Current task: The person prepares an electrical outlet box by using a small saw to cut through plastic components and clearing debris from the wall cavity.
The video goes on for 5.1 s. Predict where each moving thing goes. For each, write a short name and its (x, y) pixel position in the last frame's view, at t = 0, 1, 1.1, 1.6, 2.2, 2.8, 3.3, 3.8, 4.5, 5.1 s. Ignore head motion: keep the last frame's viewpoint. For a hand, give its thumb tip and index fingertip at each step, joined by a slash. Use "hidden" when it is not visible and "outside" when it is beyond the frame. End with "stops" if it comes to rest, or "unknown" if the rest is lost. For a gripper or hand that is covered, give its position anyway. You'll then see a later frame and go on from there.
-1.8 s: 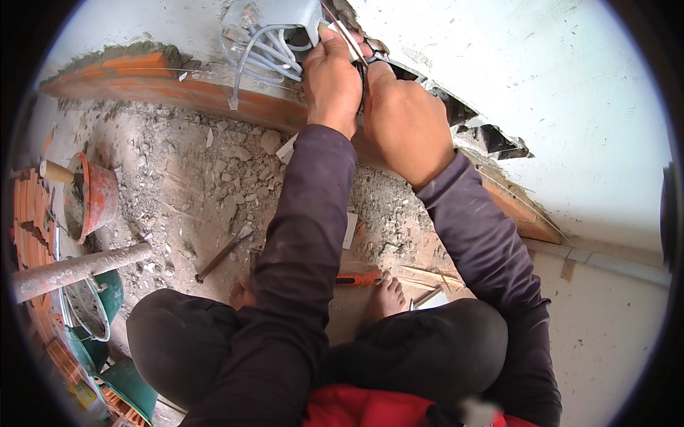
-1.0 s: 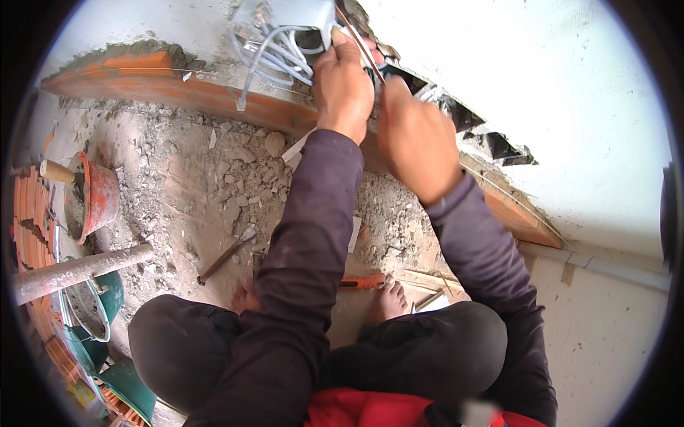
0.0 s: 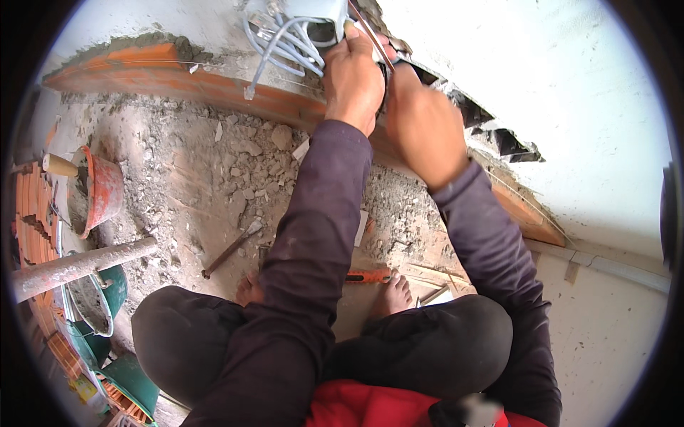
thin reddish hacksaw blade: (379, 48) (397, 69) (383, 45) (397, 61) (397, 62) (396, 61) (389, 58) (380, 44) (381, 53) (376, 45)
right hand: (399, 95)/(407, 96) (411, 112)/(417, 113) (393, 80)/(404, 90) (407, 107)/(413, 108) (407, 101)/(412, 105) (404, 102)/(411, 104) (400, 99)/(408, 102) (393, 87)/(401, 88) (397, 98)/(403, 98) (391, 94)/(397, 92)

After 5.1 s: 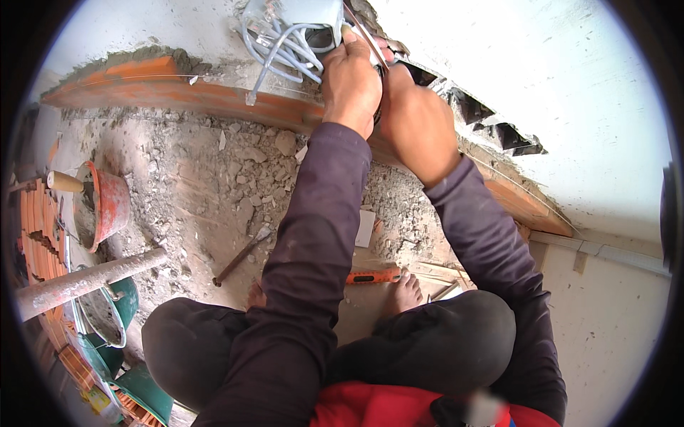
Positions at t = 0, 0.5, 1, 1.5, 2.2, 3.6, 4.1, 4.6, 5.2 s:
thin reddish hacksaw blade: (374, 47) (390, 61) (390, 70) (373, 46) (388, 70) (385, 55) (396, 76) (376, 49) (377, 52)
right hand: (392, 95)/(399, 92) (406, 107)/(412, 107) (407, 122)/(413, 115) (392, 95)/(398, 89) (406, 118)/(410, 114) (404, 110)/(410, 104) (415, 127)/(419, 123) (394, 100)/(401, 96) (399, 104)/(406, 100)

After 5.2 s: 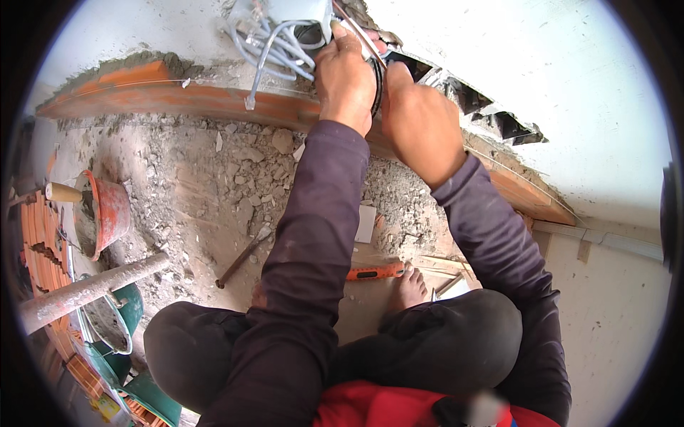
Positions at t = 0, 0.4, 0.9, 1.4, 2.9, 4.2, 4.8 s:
thin reddish hacksaw blade: (371, 46) (386, 62) (383, 66) (382, 69) (374, 54) (395, 74) (369, 44)
left hand: (338, 26)/(376, 39) (331, 12)/(378, 30) (304, 21)/(366, 34) (332, 28)/(363, 30) (340, 22)/(370, 35) (347, 22)/(376, 38) (340, 24)/(372, 32)
right hand: (395, 97)/(402, 93) (406, 112)/(411, 112) (406, 116)/(410, 115) (403, 108)/(407, 119) (400, 80)/(395, 116) (412, 96)/(413, 131) (389, 64)/(387, 105)

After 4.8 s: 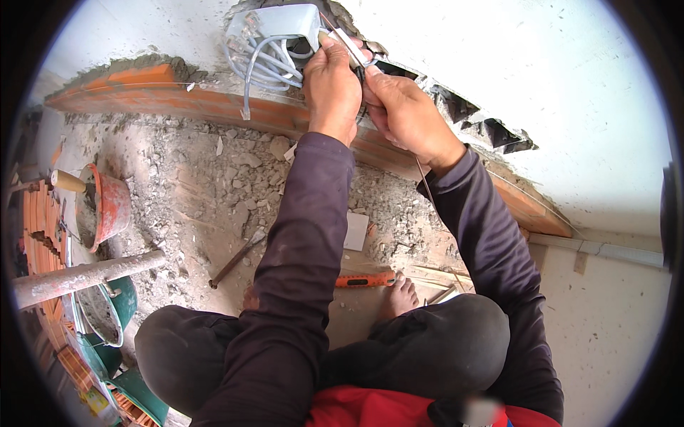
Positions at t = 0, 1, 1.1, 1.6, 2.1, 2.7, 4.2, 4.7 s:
thin reddish hacksaw blade: (354, 56) (355, 56) (371, 72) (354, 56) (364, 59) (361, 61) (357, 42) (370, 55)
gray plastic outlet box with coiled cables: (277, 33) (281, 32) (284, 33) (278, 31) (283, 27) (281, 30) (290, 28) (294, 28)
right hand: (372, 73)/(371, 114) (372, 80)/(376, 111) (388, 96)/(391, 129) (371, 78)/(374, 111) (380, 79)/(381, 113) (379, 81)/(380, 111) (383, 68)/(385, 107) (390, 75)/(390, 118)

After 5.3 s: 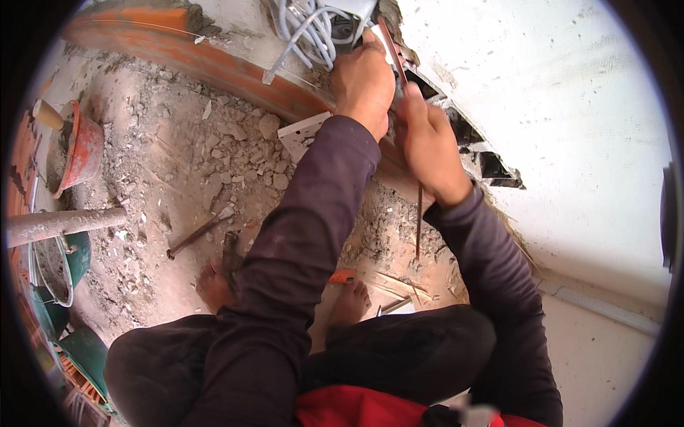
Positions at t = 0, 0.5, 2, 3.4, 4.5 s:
thin reddish hacksaw blade: (399, 66) (394, 68) (387, 58) (389, 43) (404, 78)
gray plastic outlet box with coiled cables: (330, 13) (323, 14) (316, 21) (323, 23) (327, 18)
right hand: (411, 88)/(400, 129) (407, 91)/(396, 130) (401, 77)/(388, 117) (406, 61)/(391, 102) (409, 93)/(399, 131)

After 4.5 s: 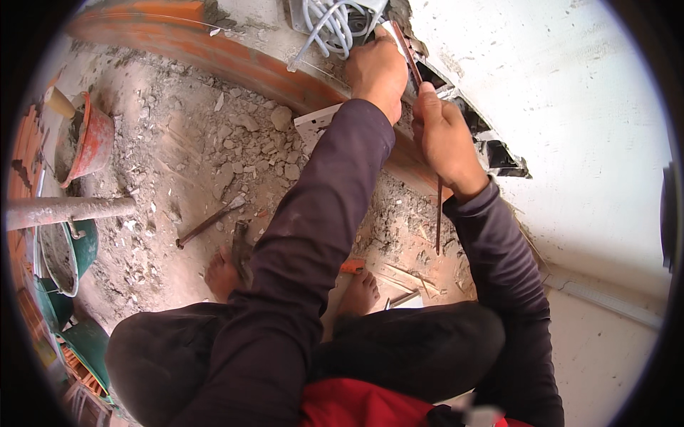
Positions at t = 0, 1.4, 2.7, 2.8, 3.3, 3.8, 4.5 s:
thin reddish hacksaw blade: (414, 67) (394, 36) (398, 49) (410, 65) (401, 44) (402, 50) (400, 35)
gray plastic outlet box with coiled cables: (340, 11) (329, 21) (330, 18) (338, 14) (330, 17) (330, 15) (335, 18)
left hand: (376, 27)/(399, 43) (375, 26)/(399, 41) (381, 29)/(396, 43) (383, 28)/(394, 41) (378, 29)/(390, 35) (377, 31)/(385, 40) (379, 26)/(398, 41)
right hand: (419, 81)/(410, 118) (412, 52)/(401, 93) (413, 70)/(405, 109) (418, 80)/(409, 116) (415, 66)/(406, 103) (415, 70)/(404, 108) (414, 48)/(401, 89)

